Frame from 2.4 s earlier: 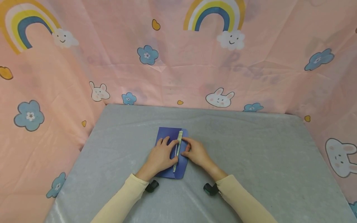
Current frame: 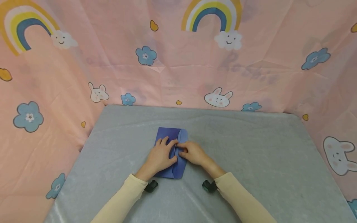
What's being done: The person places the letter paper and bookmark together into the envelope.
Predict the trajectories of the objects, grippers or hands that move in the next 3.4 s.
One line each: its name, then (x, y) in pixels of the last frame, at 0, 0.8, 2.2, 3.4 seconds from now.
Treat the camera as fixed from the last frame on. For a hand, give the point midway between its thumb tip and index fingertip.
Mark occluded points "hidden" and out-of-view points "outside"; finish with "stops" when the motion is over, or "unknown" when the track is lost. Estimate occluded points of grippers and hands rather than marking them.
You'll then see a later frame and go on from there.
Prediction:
left hand: (182, 148) (183, 148) (175, 149) (178, 157)
right hand: (183, 149) (185, 148) (206, 146) (190, 152)

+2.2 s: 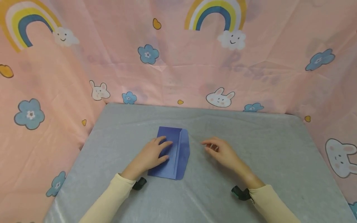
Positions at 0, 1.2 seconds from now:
left hand: (176, 149) (179, 157)
right hand: (208, 146) (192, 152)

